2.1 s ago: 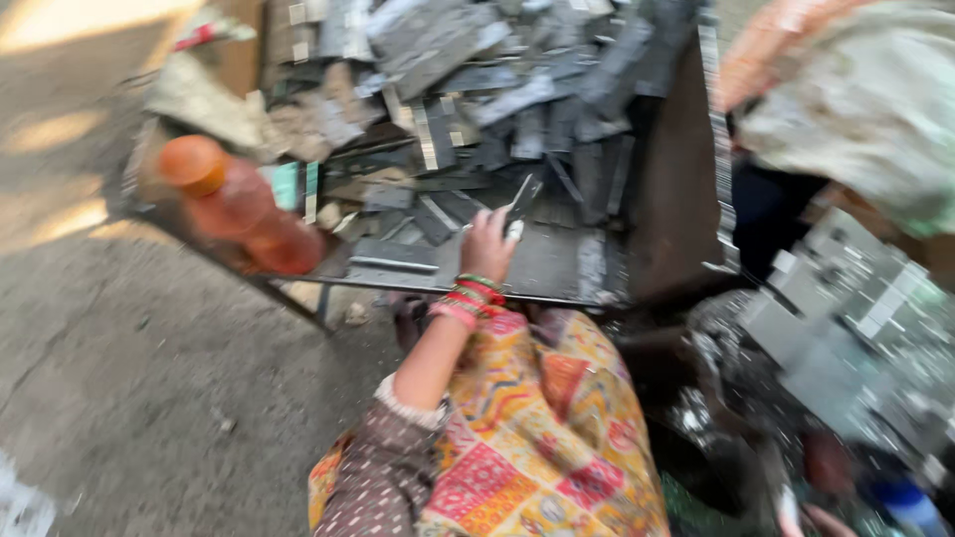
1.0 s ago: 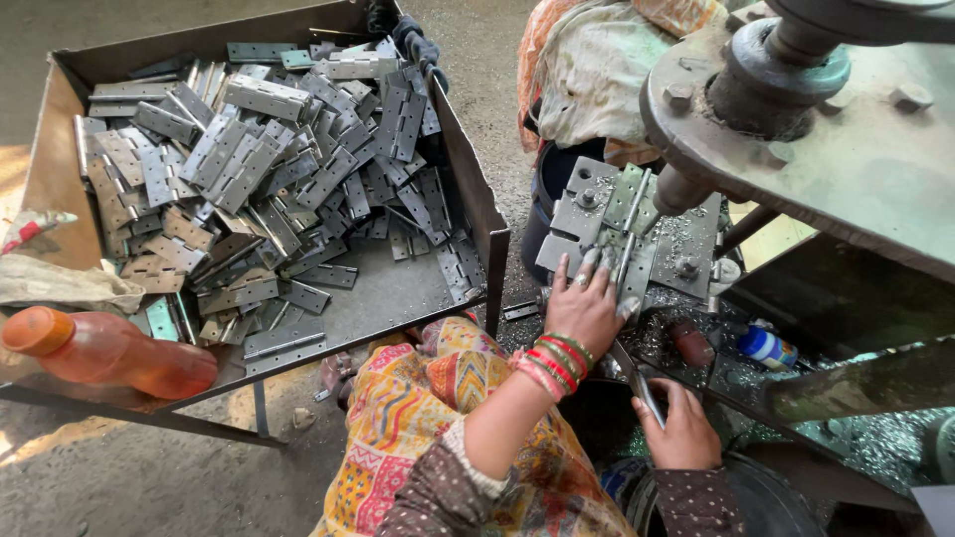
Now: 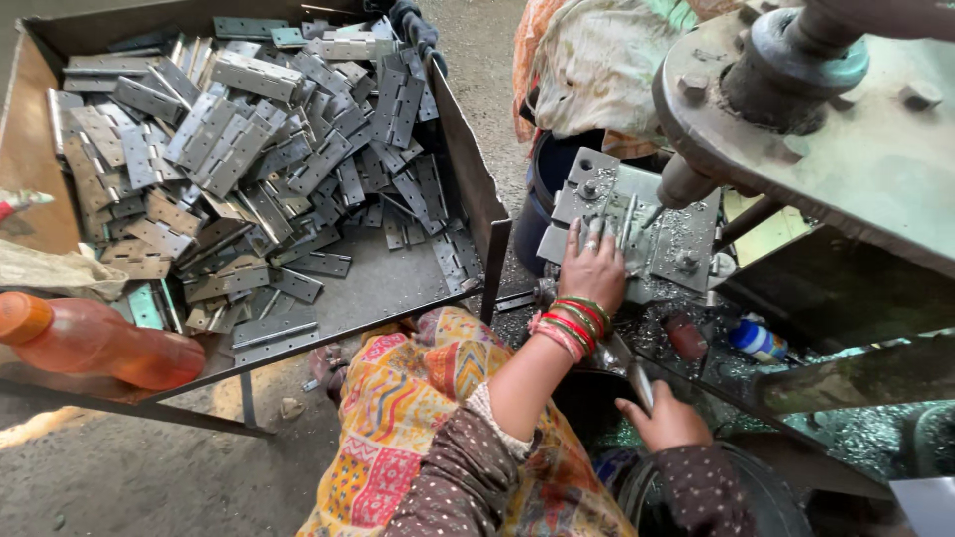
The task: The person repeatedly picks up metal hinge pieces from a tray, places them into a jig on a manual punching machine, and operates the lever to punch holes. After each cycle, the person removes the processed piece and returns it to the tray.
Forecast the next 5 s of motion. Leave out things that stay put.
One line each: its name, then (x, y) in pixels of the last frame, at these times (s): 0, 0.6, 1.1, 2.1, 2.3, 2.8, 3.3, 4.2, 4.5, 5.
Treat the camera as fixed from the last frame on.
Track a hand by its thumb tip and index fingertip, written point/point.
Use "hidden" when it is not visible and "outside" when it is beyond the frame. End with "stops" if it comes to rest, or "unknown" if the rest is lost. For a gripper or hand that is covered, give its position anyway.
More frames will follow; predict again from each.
metal machine lever handle: (640, 383) (623, 392) (629, 394) (636, 386) (623, 402) (624, 394) (639, 380) (642, 373) (644, 383) (636, 385)
steel butt hinge: (625, 231) (620, 230) (626, 229) (630, 203) (637, 195) (635, 197) (626, 238) (604, 230) (629, 268) (622, 259)
left hand: (616, 265)/(611, 248) (609, 266)/(604, 252) (612, 267)/(610, 257) (614, 242)/(619, 228) (619, 229)/(617, 224) (615, 239)/(614, 233) (614, 287)/(610, 274) (609, 262)/(603, 224) (633, 302)/(617, 265) (615, 287)/(605, 267)
right hand: (622, 406)/(654, 404) (608, 416)/(638, 415) (612, 418)/(642, 412) (617, 413)/(649, 412) (614, 416)/(638, 406) (610, 416)/(638, 419) (641, 387)/(669, 372) (645, 385)/(664, 374) (646, 388)/(663, 378) (625, 396)/(654, 377)

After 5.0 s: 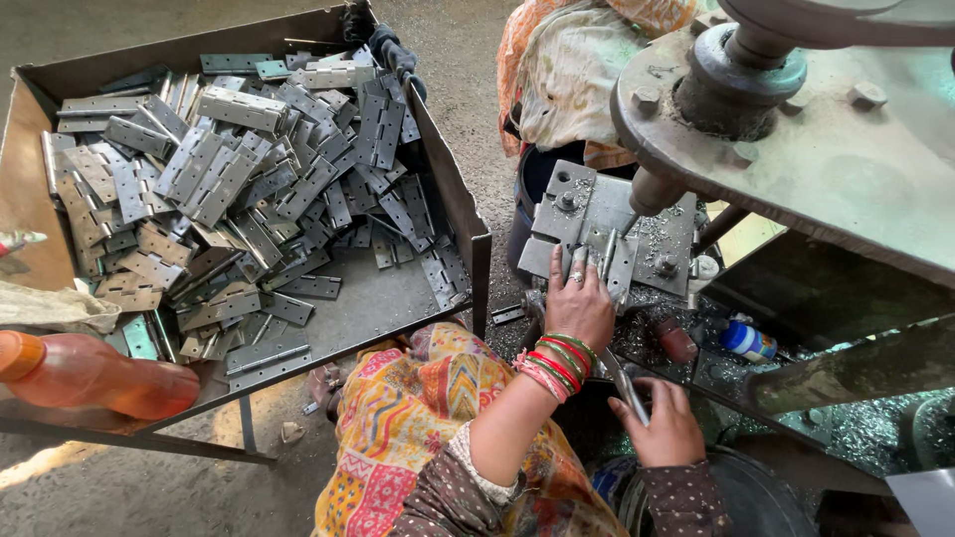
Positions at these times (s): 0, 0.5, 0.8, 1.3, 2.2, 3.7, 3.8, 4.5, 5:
metal machine lever handle: (627, 391) (624, 392) (611, 408) (605, 409) (624, 398) hidden hidden (612, 392) (609, 405)
steel butt hinge: (606, 265) (602, 259) (602, 258) (591, 240) (604, 214) hidden hidden (601, 207) (607, 196)
steel butt hinge: hidden hidden hidden hidden hidden (252, 239) (260, 279) (591, 268) (595, 259)
left hand: (599, 294)/(590, 274) (599, 286)/(587, 268) (595, 294)/(585, 280) (590, 271)/(583, 258) (595, 259)/(595, 250) (287, 265)/(279, 252) (304, 275)/(299, 263) (606, 328)/(621, 288) (585, 295)/(580, 273)
right hand: (615, 402)/(644, 383) (607, 416)/(641, 398) (596, 433)/(622, 420) (595, 430)/(621, 420) (605, 425)/(639, 425) unknown

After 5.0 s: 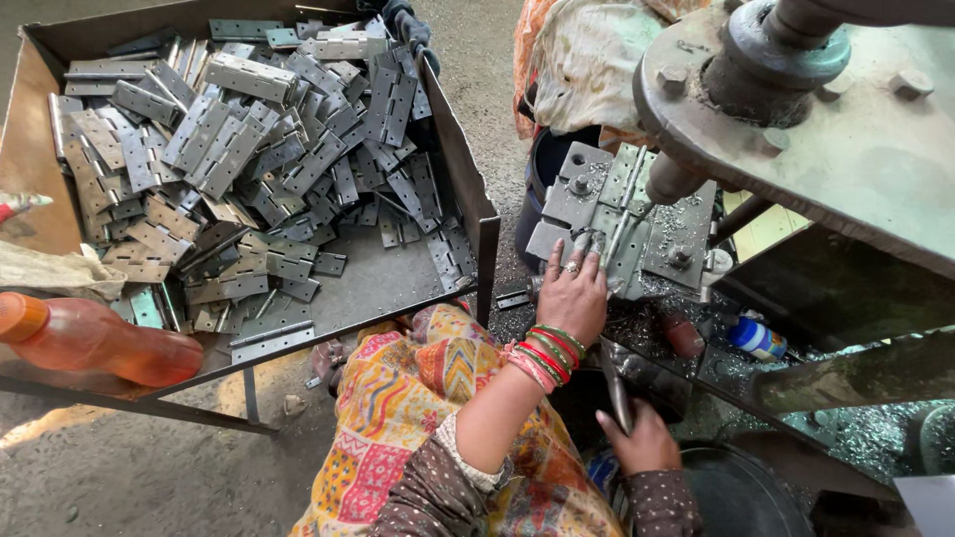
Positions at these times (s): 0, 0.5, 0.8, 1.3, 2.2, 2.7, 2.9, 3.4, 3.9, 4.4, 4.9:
metal machine lever handle: (618, 395) (625, 387) (620, 389) (614, 387) (612, 396) (627, 364) (641, 371) (634, 374) (640, 377) (613, 393) (610, 399)
steel butt hinge: (615, 246) (611, 245) (610, 247) (619, 220) (628, 190) (620, 229) (624, 288) (587, 245) (625, 258) (619, 243) (619, 227)
left hand: (602, 283)/(597, 260) (598, 284)/(591, 266) (596, 287)/(588, 270) (607, 266)/(600, 254) (611, 229)/(608, 225) (609, 279)/(604, 267) (610, 320)/(610, 308) (622, 267)/(617, 247) (617, 288)/(611, 262) (607, 279)/(602, 258) (607, 260)/(601, 240)
right hand: (599, 413)/(637, 393) (610, 409)/(644, 392) (604, 412)/(636, 406) (595, 416)/(625, 407) (598, 420)/(626, 415) (633, 375)/(665, 358) (646, 376)/(679, 359) (646, 377)/(678, 360) (645, 381)/(673, 366) (594, 424)/(629, 405) (595, 419)/(622, 412)

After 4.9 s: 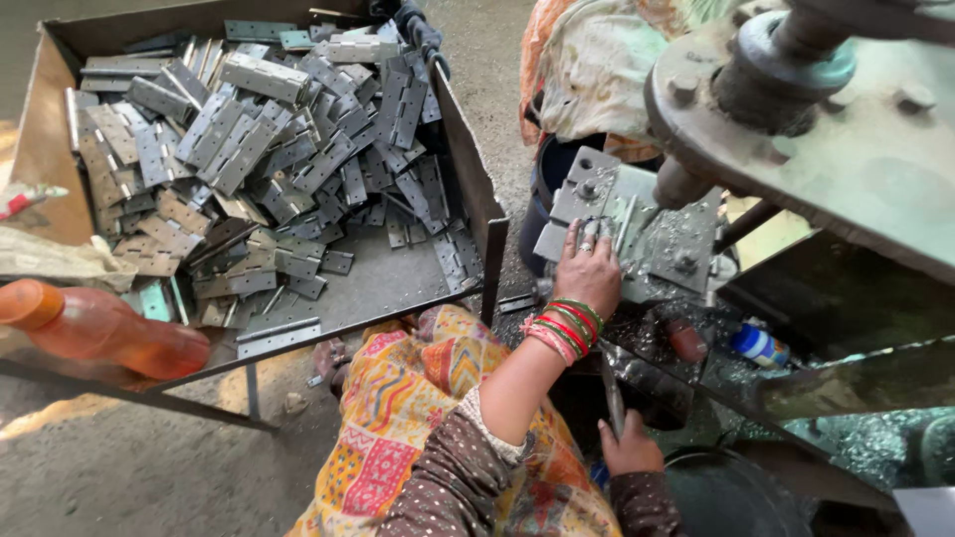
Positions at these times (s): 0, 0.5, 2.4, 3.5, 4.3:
metal machine lever handle: (613, 403) (612, 407) hidden (638, 391) (636, 390)
steel butt hinge: (622, 231) (627, 219) (632, 208) stops
steel butt hinge: hidden hidden (314, 248) (600, 252) (596, 268)
left hand: (610, 264)/(605, 244) (615, 259)/(610, 251) (313, 266)/(294, 255) (589, 292)/(605, 267) (598, 308)/(584, 279)

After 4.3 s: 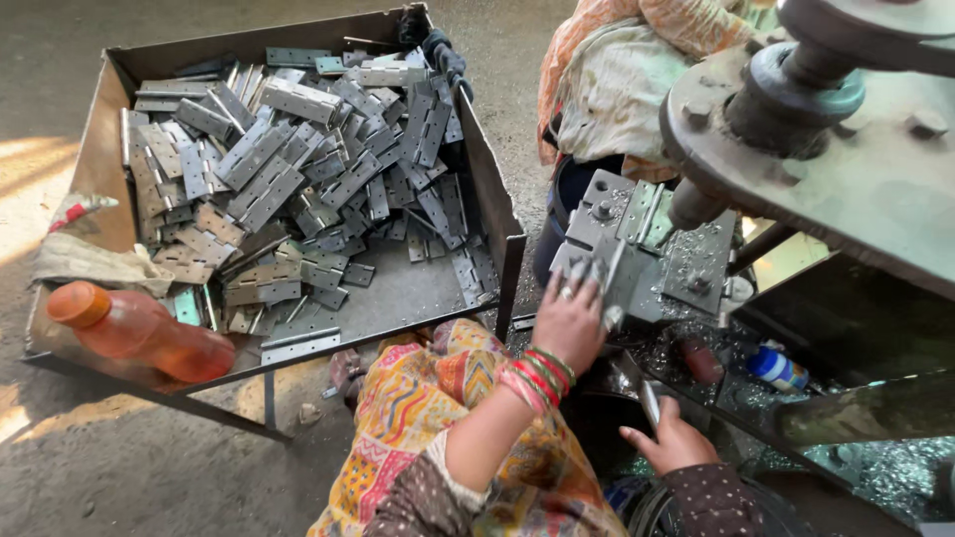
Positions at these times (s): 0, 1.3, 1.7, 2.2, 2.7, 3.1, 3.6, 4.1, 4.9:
metal machine lever handle: (649, 400) (626, 408) (651, 382) (638, 394) (646, 387) (632, 411) (658, 393) (649, 388) (636, 404)
steel butt hinge: (612, 274) (635, 238) (644, 226) (644, 224) (646, 209) (647, 207) (633, 298) (608, 260) (636, 257)
left hand: (612, 314)/(599, 285) (621, 270)/(617, 255) (629, 263)/(626, 246) (628, 256)/(625, 245) (628, 239)/(629, 229) (630, 237)/(627, 228) (620, 324)/(624, 311) (635, 275)/(633, 251) (626, 279)/(621, 259)
right hand: (626, 425)/(664, 400) (614, 425)/(644, 414) (628, 414)/(667, 409) (619, 425)/(654, 418) (623, 418)/(661, 415) (613, 425)/(646, 412) (662, 389)/(693, 374) (662, 388)/(690, 374) (617, 418)/(655, 394)

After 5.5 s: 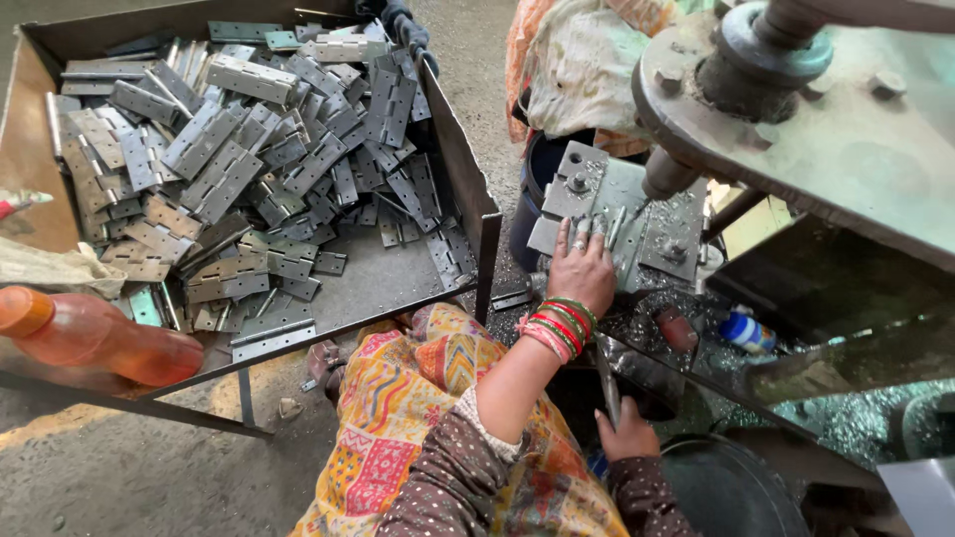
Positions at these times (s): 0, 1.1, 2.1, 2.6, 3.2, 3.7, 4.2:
metal machine lever handle: (610, 394) (612, 383) hidden hidden (640, 358) stops
steel butt hinge: (612, 242) (624, 196) (637, 181) stops
brownish steel butt hinge: (228, 277) (228, 277) (228, 277) (196, 278) (286, 269) (491, 215) (609, 253)
left hand: (606, 260)/(598, 243) (612, 230)/(607, 220) (535, 270)/(536, 239) (286, 258)/(242, 238) (286, 250)/(257, 229) (465, 219)/(454, 210) (589, 281)/(566, 258)

